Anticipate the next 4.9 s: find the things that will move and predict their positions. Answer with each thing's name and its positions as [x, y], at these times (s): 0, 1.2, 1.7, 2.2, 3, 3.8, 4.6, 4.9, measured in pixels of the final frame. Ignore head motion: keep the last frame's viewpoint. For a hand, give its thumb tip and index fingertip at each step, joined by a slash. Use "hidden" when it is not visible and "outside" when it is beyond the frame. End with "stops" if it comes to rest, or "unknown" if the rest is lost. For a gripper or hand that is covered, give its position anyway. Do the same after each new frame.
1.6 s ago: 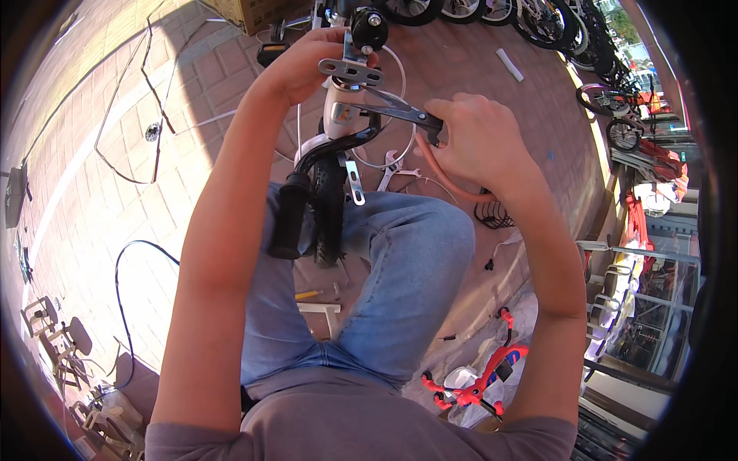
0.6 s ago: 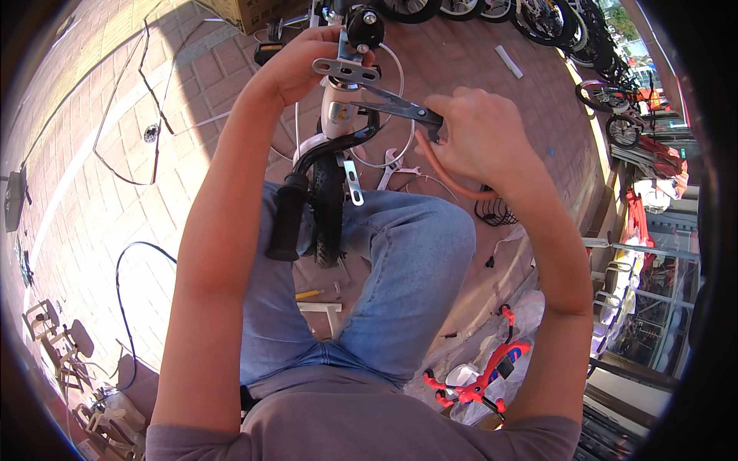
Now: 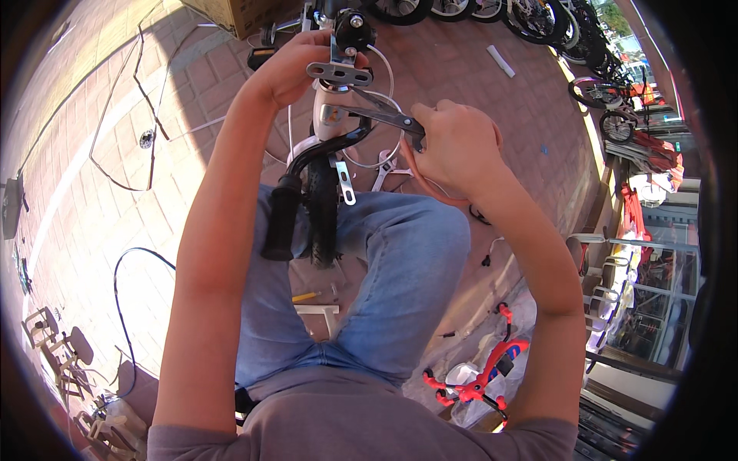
pliers with orange loop handles: [414, 129] [387, 150] [401, 123] [405, 136] [398, 125] [403, 123] [388, 141] [384, 134]
slotted silver metal bracket: [339, 73] [359, 78] [359, 78] [359, 78] [359, 78] [359, 78] [343, 76] [358, 79]
left hand: [345, 56]/[362, 48] outside/[350, 23] [345, 2]/[352, 25] [353, 4]/[353, 30] [362, 3]/[364, 29] [344, 4]/[361, 27] [337, 61]/[349, 25] [329, 60]/[339, 26]
right hand: [411, 139]/[427, 128] [380, 156]/[398, 145] [410, 138]/[418, 126] [401, 148]/[418, 142] [386, 146]/[413, 137] [386, 139]/[408, 130] [374, 148]/[392, 134] [372, 143]/[391, 136]

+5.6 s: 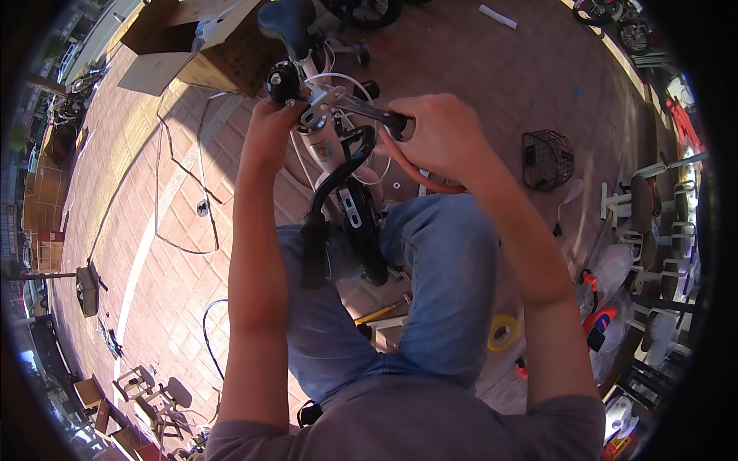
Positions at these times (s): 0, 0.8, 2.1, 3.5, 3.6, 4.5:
pliers with orange loop handles: [394, 122] [384, 125] [389, 131] [396, 143] [404, 139] [397, 121]
left hand: [302, 103]/[309, 96] [304, 102]/[309, 85] [316, 98]/[321, 87] [326, 98]/[329, 82] stops
right hand: [384, 145]/[396, 123] [402, 137]/[408, 122] [399, 140]/[410, 126] [384, 157]/[400, 140] [393, 156]/[408, 138] [396, 130]/[416, 116]

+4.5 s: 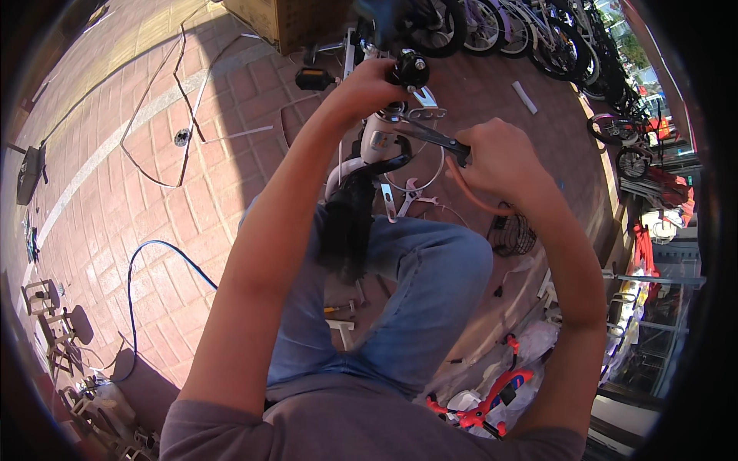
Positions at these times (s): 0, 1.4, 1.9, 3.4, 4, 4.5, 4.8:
pliers with orange loop handles: [459, 151] [452, 154] [454, 151] [432, 173] [442, 168] [436, 155] [419, 150]
slotted silver metal bracket: [426, 113] [426, 113] [426, 113] [409, 103] [415, 102] [419, 95] hidden
left hand: [408, 96]/[413, 84] [408, 97]/[413, 88] [407, 98]/[412, 86] [382, 120]/[384, 107] [381, 121]/[386, 103] [376, 106]/[390, 96] [375, 97]/[391, 92]
right hand: [457, 158]/[473, 155] [454, 163]/[469, 157] [451, 162]/[468, 153] [419, 183]/[432, 163] [429, 182]/[441, 160] [422, 168]/[441, 161] [408, 158]/[423, 148]

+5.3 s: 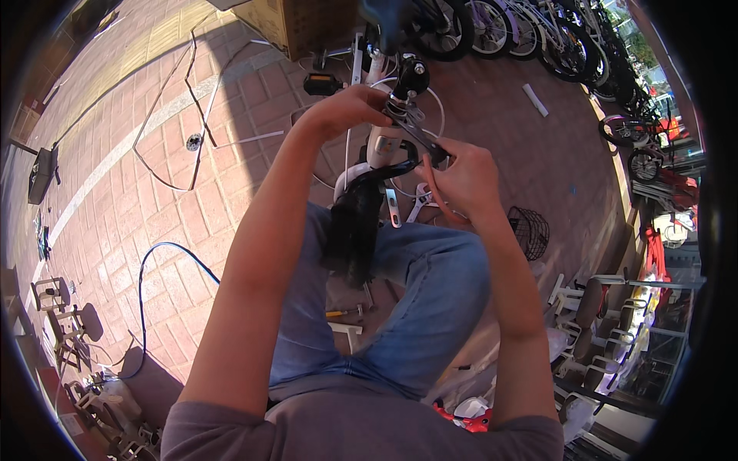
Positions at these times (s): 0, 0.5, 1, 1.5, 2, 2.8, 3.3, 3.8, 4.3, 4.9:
pliers with orange loop handles: [436, 151] [529, 185] hidden hidden hidden hidden hidden hidden hidden hidden
left hand: [387, 122]/[398, 116] [401, 100]/[409, 99] [384, 103]/[407, 91] [384, 94]/[399, 90] [388, 99]/[392, 103] [389, 99]/[396, 100] [407, 91]/[404, 94] [399, 100]/[399, 103] [410, 107]/[410, 106] [398, 104]/[407, 103]
right hand: [422, 163]/[438, 149] [502, 189]/[513, 179] [437, 301]/[439, 298] [415, 146]/[433, 116] [364, 124]/[375, 117] [373, 136]/[370, 112] [395, 193]/[396, 196] [322, 228]/[364, 208] [348, 244]/[383, 214] [444, 166]/[445, 145]

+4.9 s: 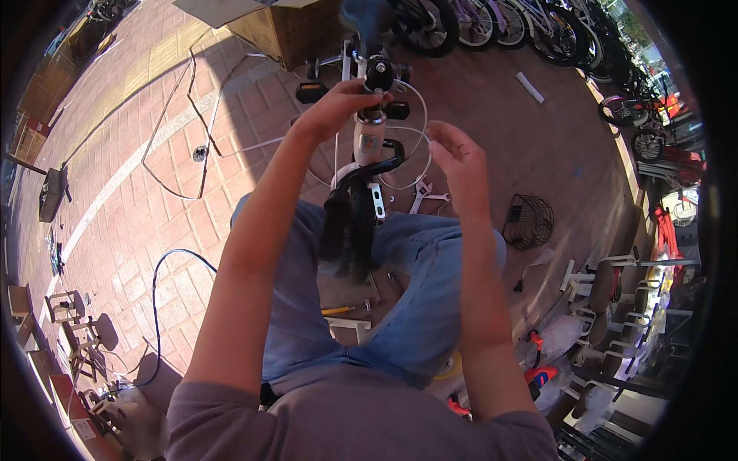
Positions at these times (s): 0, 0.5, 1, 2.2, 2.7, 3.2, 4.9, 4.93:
small white children's bicycle: [369, 142] [374, 144] [372, 145] [402, 126] [398, 133] [390, 141] [378, 139] [375, 139]
left hand: [379, 96]/[389, 95] [394, 98]/[397, 101] [395, 96]/[398, 100] [446, 89]/[435, 88] [426, 87]/[417, 88] [420, 95]/[418, 96] [398, 96]/[403, 102] [395, 94]/[400, 100]
right hand: [427, 150]/[427, 130] [391, 121]/[379, 108] [383, 124]/[381, 109] [418, 120]/[416, 97] [408, 110]/[403, 97] [398, 123]/[393, 103] [349, 244]/[364, 233] [340, 242]/[361, 231]

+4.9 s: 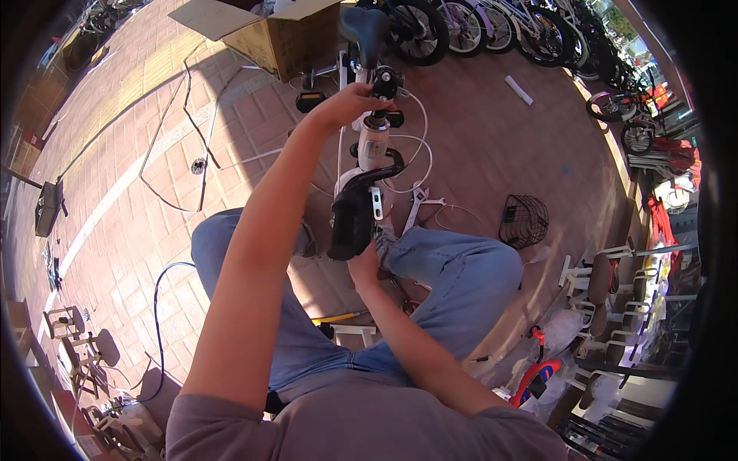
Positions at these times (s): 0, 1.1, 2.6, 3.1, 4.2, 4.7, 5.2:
left hand: [392, 104]/[397, 109] [385, 107]/[389, 111] [382, 116]/[387, 108] [380, 134]/[385, 121] [374, 139]/[385, 119] [384, 141]/[391, 120] [384, 141]/[391, 123]
right hand: [341, 249]/[361, 238] [390, 240]/[398, 232] [391, 127]/[391, 109] [398, 118]/[397, 103] [392, 122]/[392, 105] [399, 119]/[398, 104] [401, 118]/[400, 103]

